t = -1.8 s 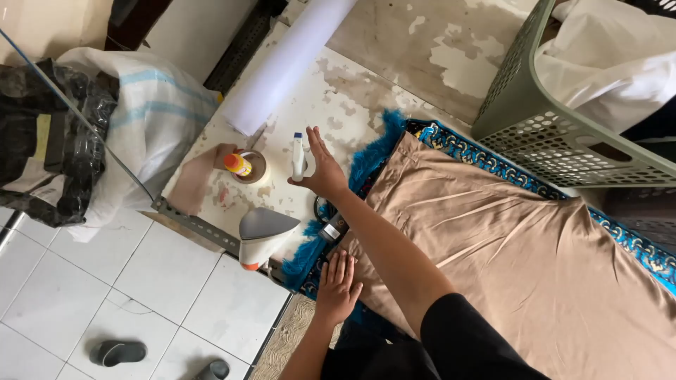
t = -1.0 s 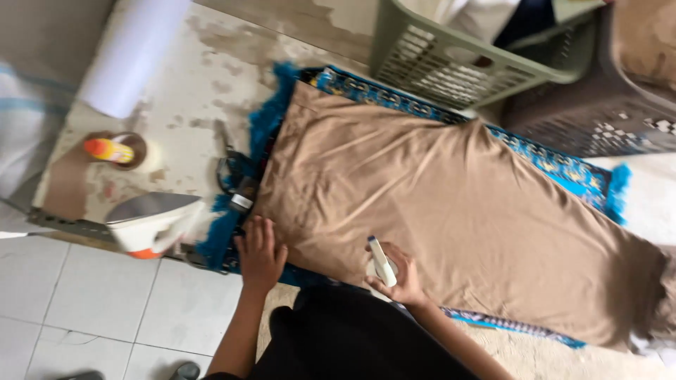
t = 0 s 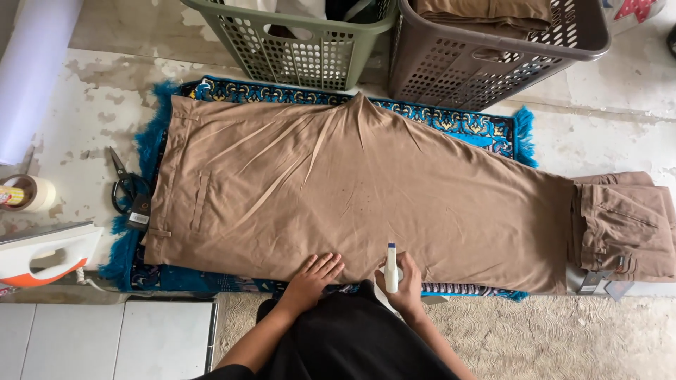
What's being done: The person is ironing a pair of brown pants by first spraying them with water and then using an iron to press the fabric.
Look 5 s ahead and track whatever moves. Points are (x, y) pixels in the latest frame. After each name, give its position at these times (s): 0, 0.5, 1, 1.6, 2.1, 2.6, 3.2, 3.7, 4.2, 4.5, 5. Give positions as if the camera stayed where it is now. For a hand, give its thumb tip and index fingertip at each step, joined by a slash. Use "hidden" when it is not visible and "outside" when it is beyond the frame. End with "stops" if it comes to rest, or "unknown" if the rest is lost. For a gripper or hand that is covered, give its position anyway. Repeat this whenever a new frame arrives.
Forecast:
white spray bottle: (391, 275) (380, 263) (380, 273) (400, 322) (401, 283) (410, 335) (412, 275) (419, 333) (432, 277) (441, 257) (445, 344)
left hand: (323, 283)/(342, 261) (319, 290)/(342, 262) (317, 299)/(341, 268) (318, 299)/(341, 270) (315, 297)/(340, 269) (318, 288)/(339, 264) (313, 295)/(338, 267) (338, 289)/(355, 272) (372, 301)/(388, 280) (380, 305)/(388, 278) (393, 306)/(402, 270)
right hand: (377, 274)/(388, 266) (360, 266)/(374, 247) (360, 276)/(377, 261) (378, 323)/(394, 311) (380, 275)/(399, 263) (389, 327)/(405, 311) (393, 262)/(410, 251) (398, 319)/(411, 307) (409, 267)/(427, 258) (419, 244)/(437, 236) (424, 335)/(437, 325)

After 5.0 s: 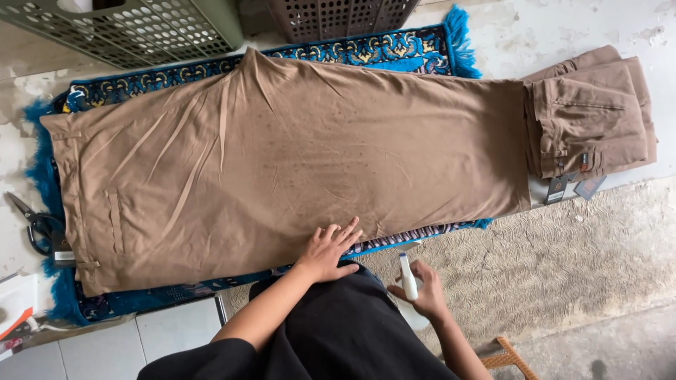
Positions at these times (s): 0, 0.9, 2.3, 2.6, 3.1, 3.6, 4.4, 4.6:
white spray bottle: (411, 293) (415, 254) (428, 280) (440, 240) (460, 233) (474, 260) (494, 237) (498, 267)
left hand: (356, 267)/(359, 229) (349, 263)/(365, 232) (342, 250)/(370, 229) (377, 252)/(393, 223) (401, 249)/(426, 221) (412, 245)/(437, 220) (424, 241)/(443, 218) (431, 240)/(448, 214)
right hand: (389, 289)/(402, 276) (394, 245)/(407, 235) (410, 267)/(426, 260) (420, 227)/(437, 220) (443, 223)/(456, 211) (452, 247)/(465, 239) (470, 222)/(484, 214) (475, 253)/(486, 243)

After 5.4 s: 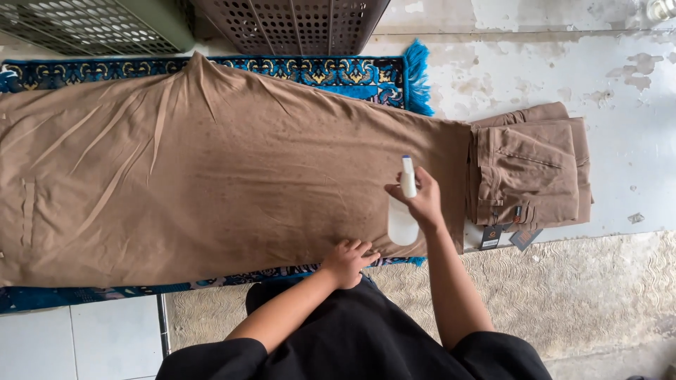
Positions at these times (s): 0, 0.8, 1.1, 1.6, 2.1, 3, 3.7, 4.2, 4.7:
white spray bottle: (405, 206) (446, 241) (436, 309) (455, 233) (459, 275) (450, 287) (276, 283) (219, 260) (188, 238)
left hand: (359, 274)/(376, 255) (372, 269)/(382, 252) (374, 265)/(389, 247) (374, 266)/(389, 249) (368, 266)/(389, 252) (359, 264)/(382, 246) (239, 279)/(232, 250) (198, 286)/(185, 259) (201, 278)/(188, 255)
right hand: (384, 189)/(400, 179) (427, 222)/(443, 217) (416, 283)/(430, 275) (446, 210)/(456, 206) (437, 249)/(453, 247) (435, 270)/(448, 260) (256, 301)/(266, 267) (196, 260)/(212, 238) (162, 240)/(181, 217)

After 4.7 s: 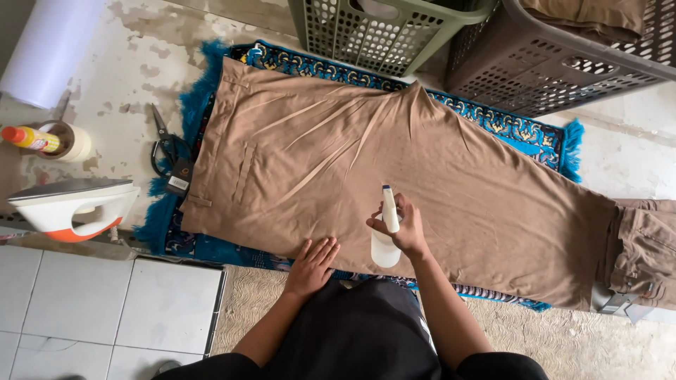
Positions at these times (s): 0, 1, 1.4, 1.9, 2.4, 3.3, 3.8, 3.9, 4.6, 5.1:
white spray bottle: (387, 230) (364, 232) (324, 210) (279, 202) (288, 242) (281, 249) (311, 225) (308, 223) (349, 241) (364, 240)
left hand: (334, 268)/(342, 244) (326, 266)/(334, 236) (273, 227)/(263, 210) (201, 215)/(183, 212) (189, 209)/(182, 213) (179, 209)/(175, 208) (182, 213)/(179, 212) (182, 214)/(179, 214) (229, 222)/(214, 230) (290, 239)/(284, 241)
right hand: (366, 225)/(381, 211) (343, 235)/(355, 212) (301, 211)/(316, 188) (252, 209)/(265, 183) (269, 254)/(272, 229) (258, 269)/(265, 237) (286, 234)/(297, 211) (284, 232)/(296, 204) (325, 245)/(335, 224) (344, 249)/(348, 223)

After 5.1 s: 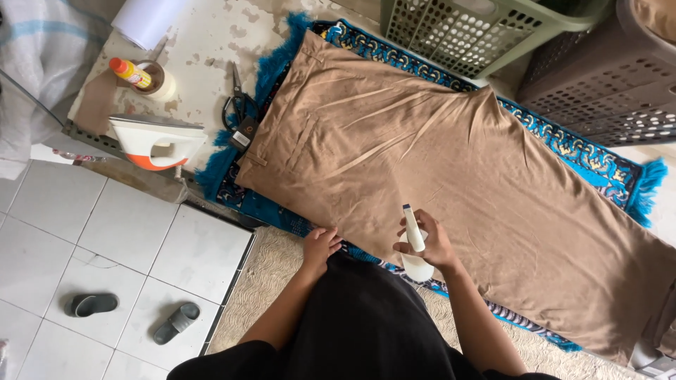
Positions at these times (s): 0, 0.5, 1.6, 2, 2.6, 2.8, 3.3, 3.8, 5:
white spray bottle: (415, 247) (428, 293) (435, 294) (435, 304) (395, 272) (358, 251) (262, 148) (189, 68) (198, 87)
white and orange iron: (156, 142) (156, 142) (156, 142) (156, 142) (156, 142) (156, 142) (156, 142) (155, 131) (397, 193)
left hand: (337, 227)/(329, 227) (323, 220)/(319, 224) (324, 223)/(316, 229) (335, 237)/(333, 243) (385, 302)/(384, 250) (370, 270)/(354, 229) (241, 209)/(223, 190) (190, 165)/(170, 156) (410, 219)/(398, 226)
right hand: (393, 251)/(402, 227) (407, 301)/(414, 277) (409, 292)/(424, 273) (408, 305)/(419, 281) (370, 284)/(384, 246) (337, 276)/(349, 220) (274, 177)/(289, 140) (210, 99)/(203, 58) (389, 237)/(403, 214)

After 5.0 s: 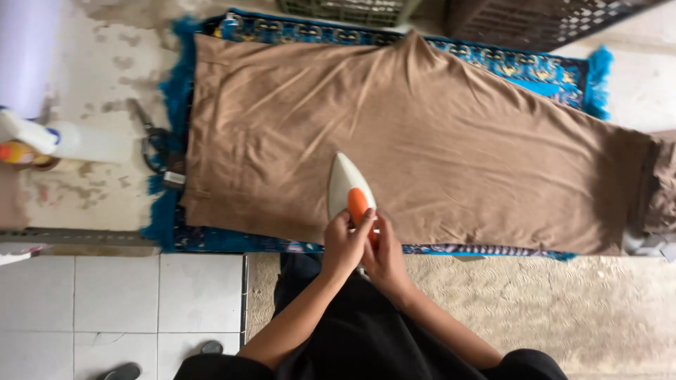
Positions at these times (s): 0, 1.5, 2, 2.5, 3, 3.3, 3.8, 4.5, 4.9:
white and orange iron: (351, 196) (456, 245) (451, 212) (489, 239) (500, 244) (491, 248) (459, 248) (443, 244) (432, 216)
left hand: (375, 213)/(367, 220) (379, 260)/(392, 228) (374, 265)/(385, 231) (377, 271)/(379, 232) (385, 256)/(392, 226) (403, 265)/(417, 240) (350, 240)/(347, 244) (343, 241)/(339, 244) (343, 238)/(340, 242)
right hand: (361, 236)/(369, 207) (450, 249)/(444, 224) (451, 215)/(447, 189) (503, 249)/(485, 223) (514, 248)/(494, 228) (501, 247)/(483, 229) (470, 242)/(457, 225) (457, 237)/(446, 222) (441, 204)/(437, 190)

